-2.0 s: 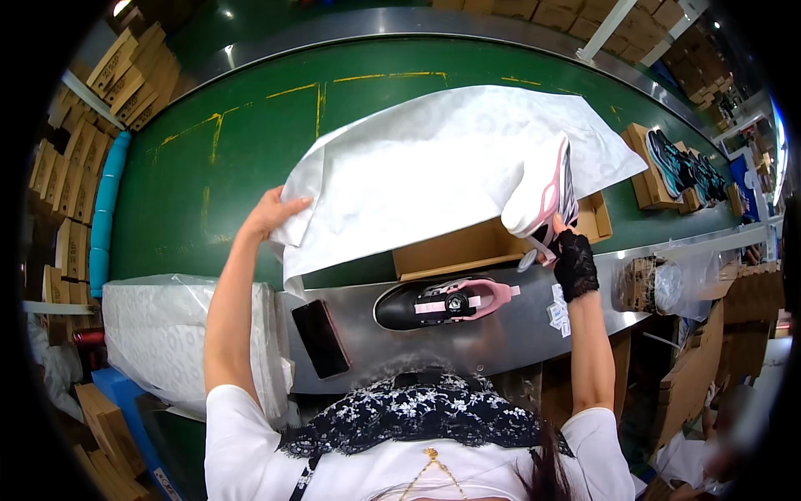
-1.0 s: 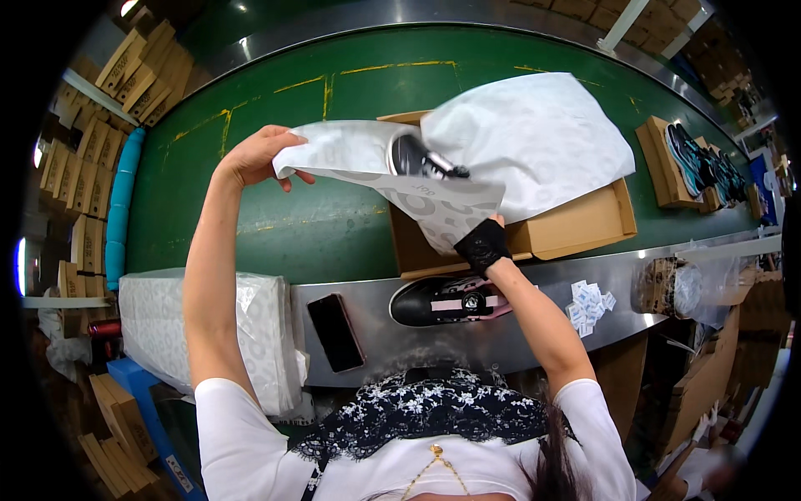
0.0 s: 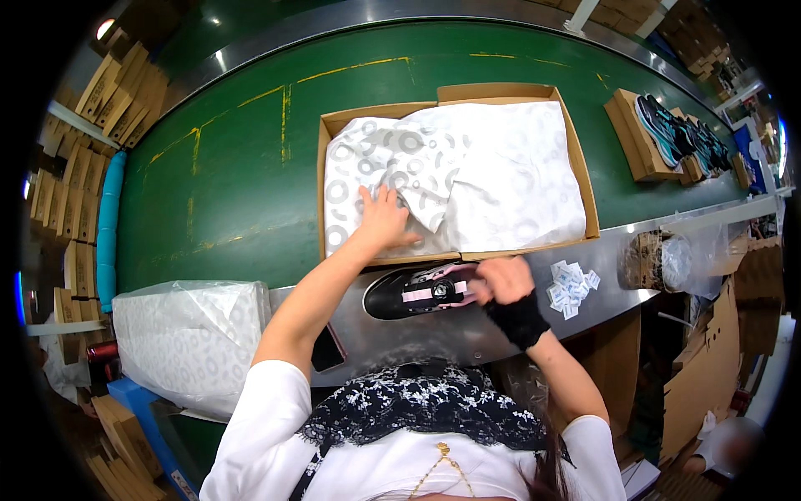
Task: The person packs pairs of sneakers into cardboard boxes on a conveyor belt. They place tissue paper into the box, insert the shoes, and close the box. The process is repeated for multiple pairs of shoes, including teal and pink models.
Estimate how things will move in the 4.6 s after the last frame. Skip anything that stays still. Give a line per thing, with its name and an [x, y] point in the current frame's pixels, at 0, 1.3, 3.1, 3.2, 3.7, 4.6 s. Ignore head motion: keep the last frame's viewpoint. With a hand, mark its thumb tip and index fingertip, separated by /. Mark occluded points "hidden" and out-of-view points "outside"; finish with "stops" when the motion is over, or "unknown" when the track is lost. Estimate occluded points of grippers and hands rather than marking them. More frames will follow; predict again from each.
black and pink sneaker: [423, 291] [426, 189] stops
white patterned tissue sheet: [451, 179] [528, 282] stops
361 kids cardboard shoebox: [457, 175] [462, 167] [441, 238] [433, 237] [508, 215] [523, 222]
left hand: [411, 237]/[405, 202] [408, 191]/[413, 199] [390, 278]/[375, 250] [382, 273]/[364, 246] [418, 297]/[416, 290] [474, 274]/[469, 279]
right hand: [475, 283]/[485, 268] [505, 226]/[502, 225] [496, 309]/[491, 295] [497, 309]/[493, 294] [521, 318]/[534, 287] [506, 335]/[504, 333]

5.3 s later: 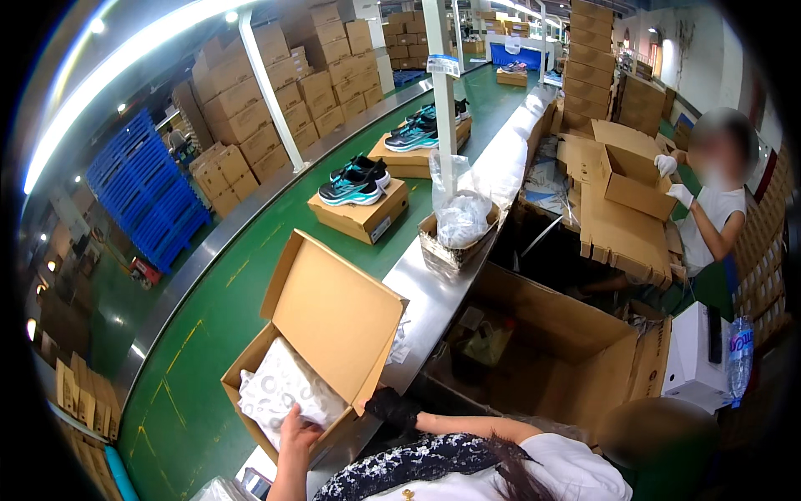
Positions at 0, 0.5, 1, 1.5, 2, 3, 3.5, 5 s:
black and pink sneaker: [287, 373] [287, 373] [293, 381] [291, 383] [268, 386] hidden hidden hidden
white patterned tissue sheet: [290, 391] [298, 352] [306, 343] [306, 343] [306, 343] hidden hidden hidden
361 kids cardboard shoebox: [315, 344] [318, 346] [321, 349] [300, 377] [295, 378] [298, 392] [301, 410] hidden
left hand: [296, 404]/[306, 402] [280, 407]/[287, 408] [285, 379]/[306, 383] [265, 448]/[247, 430] [257, 412]/[270, 410] [236, 369]/[240, 372] [236, 405]/[239, 408] outside
right hand: [357, 406]/[362, 397] [357, 407]/[362, 409] [365, 407]/[367, 403] [351, 411]/[351, 406] [348, 413]/[348, 408] [367, 410]/[346, 404] [362, 415]/[341, 411] [364, 395]/[360, 385]

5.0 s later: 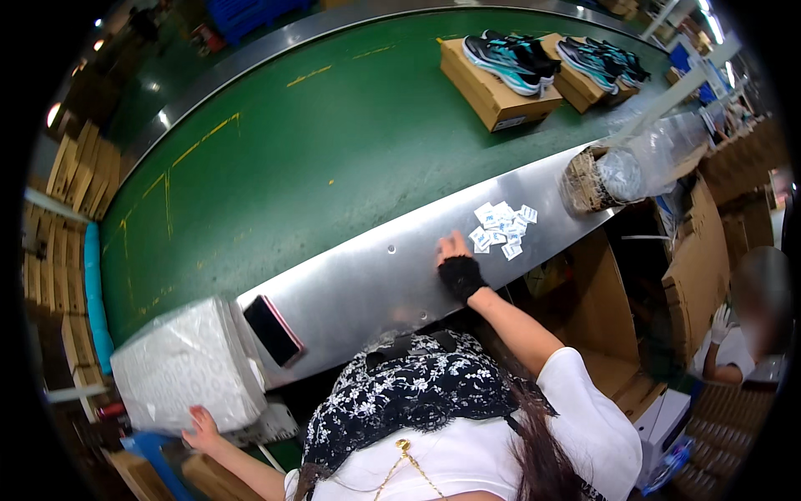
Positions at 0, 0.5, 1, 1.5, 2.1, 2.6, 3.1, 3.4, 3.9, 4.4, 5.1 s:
361 kids cardboard shoebox: [496, 88] [496, 88] [492, 88] [421, 130] [421, 130] [411, 127] [368, 154] stops
black and teal sneaker: [501, 64] [501, 64] [496, 71] [421, 115] [344, 256] [388, 302] stops
black and teal sneaker: [522, 53] [522, 53] [517, 58] [457, 88] [353, 215] [379, 269] stops
white patterned tissue sheet: hidden hidden hidden hidden hidden hidden hidden hidden [203, 371] [262, 226] [422, 138]
small white desiccant packet: hidden [443, 257] [392, 277] [371, 285] hidden hidden [319, 219] [316, 222] [316, 222] hidden hidden
left hand: [180, 425]/[189, 415] [376, 242]/[387, 245] [393, 260]/[396, 260] [376, 277]/[378, 264] [316, 200]/[313, 181] [356, 206]/[349, 201] [310, 226]/[306, 222] [215, 313]/[210, 312] [181, 383]/[183, 385] [331, 167]/[327, 167] [256, 247]/[243, 228]
right hand: [441, 256]/[442, 242] [442, 255]/[440, 247] [498, 114]/[500, 123] [459, 157]/[460, 128] [406, 270]/[412, 244] [427, 195]/[416, 160] [469, 236]/[461, 241] [477, 229]/[469, 234] [477, 221]/[475, 222] [364, 200]/[363, 161] [538, 110]/[542, 114]

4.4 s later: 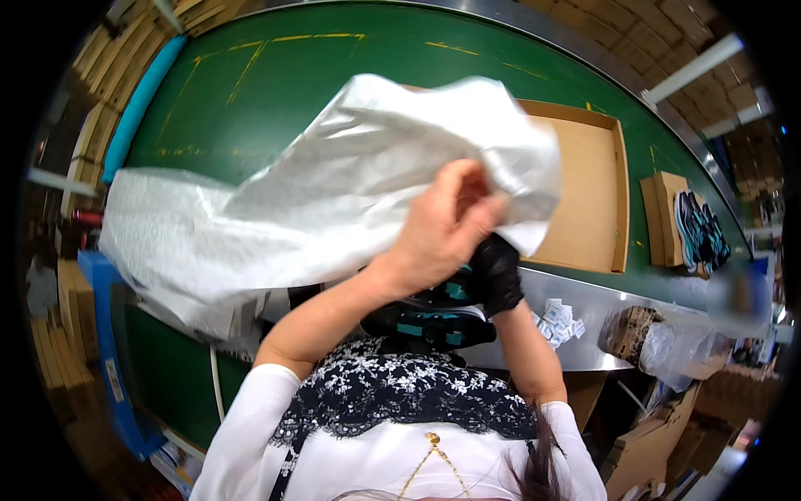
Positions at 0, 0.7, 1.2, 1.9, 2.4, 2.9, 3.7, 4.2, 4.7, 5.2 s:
black and teal sneaker: [432, 327] [432, 327] [432, 327] [509, 159] [479, 177] [461, 189] hidden hidden hidden hidden
black and teal sneaker: [444, 291] [444, 291] [444, 291] [444, 291] [444, 291] [444, 291] [444, 291] [444, 291] [430, 291] [406, 285]
white patterned tissue sheet: [363, 188] [543, 206] [505, 177] [475, 181] [526, 172] [513, 167] [493, 167] [475, 198] [471, 185] [456, 172]
left hand: [474, 199]/[467, 191] [335, 188]/[334, 163] [365, 185]/[346, 147] [406, 191]/[406, 192] [316, 87]/[371, 94] [427, 206]/[417, 192] [436, 186]/[440, 180] [426, 222]/[433, 195] [419, 108]/[414, 90] [422, 195]/[424, 163]
right hand: [469, 233]/[489, 196] [644, 253]/[644, 258] [591, 319]/[601, 310] [543, 220]/[542, 226] [460, 200]/[465, 210] [427, 204]/[437, 205] [429, 183]/[433, 181] [472, 281]/[482, 266] [452, 321]/[460, 309] [427, 315]/[438, 302]

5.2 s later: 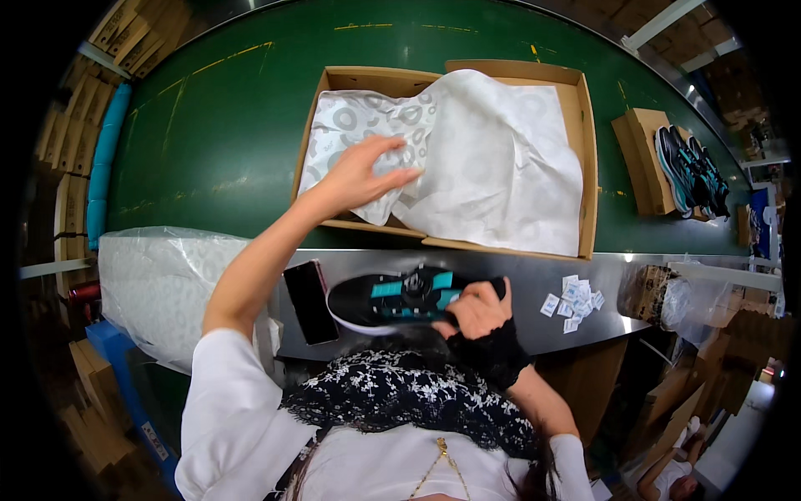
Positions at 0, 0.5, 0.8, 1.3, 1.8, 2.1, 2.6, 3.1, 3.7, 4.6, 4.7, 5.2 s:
361 kids cardboard shoebox: [444, 160] [444, 160] [444, 160] [389, 148] [404, 159] [329, 214] [157, 372] hidden hidden hidden hidden hidden
black and teal sneaker: [413, 301] [349, 162] [384, 139] hidden hidden hidden hidden hidden hidden hidden hidden hidden
white patterned tissue sheet: [451, 157] [419, 168] [419, 168] hidden hidden hidden hidden hidden hidden hidden hidden hidden
361 kids cardboard shoebox: [643, 163] [643, 163] [643, 163] [643, 163] [643, 163] [643, 163] [643, 163] [643, 163] [613, 143] [535, 158] stops
black and teal sneaker: [675, 169] [675, 169] [675, 169] [675, 169] [675, 169] [675, 169] [675, 169] [675, 169] [640, 152] [481, 300] [442, 300] [393, 327]
black and teal sneaker: [693, 172] [693, 172] [693, 172] [693, 172] [693, 172] [693, 172] [693, 172] [693, 172] [674, 158] [545, 250] [502, 259] [422, 261]
small white desiccant packet: hidden hidden hidden hidden hidden hidden [540, 293] [438, 276] [370, 290] hidden hidden hidden
left hand: [410, 186]/[404, 144] [336, 235]/[314, 190] [389, 143]/[388, 156] [343, 165]/[351, 165] [356, 153]/[373, 164] [279, 164]/[312, 159] [162, 405]/[182, 390] [455, 271]/[465, 281] [386, 284]/[392, 288] [497, 216]/[482, 172] [446, 198]/[436, 188] [413, 238]/[400, 236]
right hand: [443, 327]/[453, 312] [417, 317]/[415, 311] [435, 295]/[440, 276] [475, 234]/[457, 204] [483, 232]/[462, 200] [499, 216]/[497, 162] [530, 309]/[540, 296] [467, 291]/[471, 283] [595, 174]/[593, 185] [519, 288]/[538, 263] [486, 301]/[505, 281] [447, 277]/[448, 255]

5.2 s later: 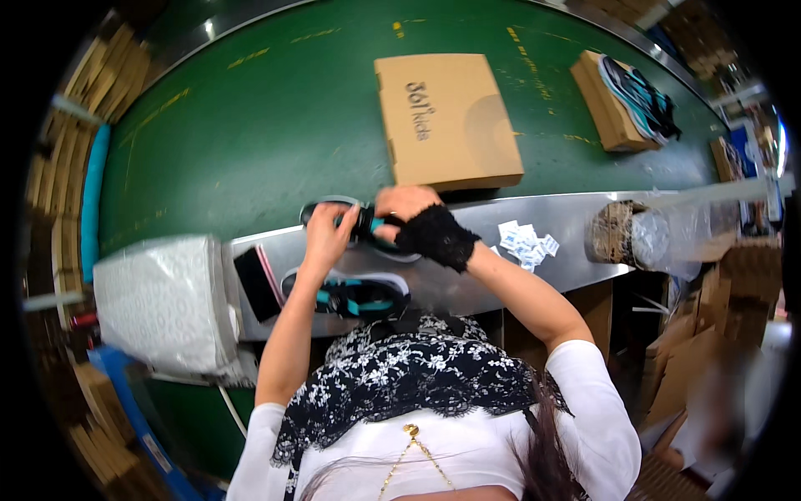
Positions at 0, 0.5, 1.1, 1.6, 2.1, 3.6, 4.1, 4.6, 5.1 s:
361 kids cardboard shoebox: [447, 121] [446, 116] [420, 133] stops
black and teal sneaker: [350, 296] [350, 296] [350, 296] [350, 296] [350, 296] [358, 141] hidden hidden hidden
black and teal sneaker: [365, 228] [376, 243] [376, 243] [376, 243] [376, 243] [376, 243] [376, 243] [385, 241] [376, 241]
white patterned tissue sheet: hidden hidden hidden [181, 317] [236, 215] [399, 113] [427, 135] [433, 135] [414, 142]
left hand: [355, 209]/[346, 212] [386, 166]/[369, 151] [199, 253]/[197, 249] [163, 309]/[165, 313] [358, 125]/[347, 106] [320, 150]/[315, 101] [243, 143]/[216, 123] [365, 184]/[362, 155] [365, 283]/[350, 224]
right hand: [389, 238]/[388, 218] [485, 187]/[519, 146] [487, 244]/[481, 246] [491, 231]/[490, 232] [385, 142]/[387, 143] [360, 161]/[379, 161] [375, 189]/[380, 168] [427, 253]/[442, 242] [380, 277]/[389, 266]

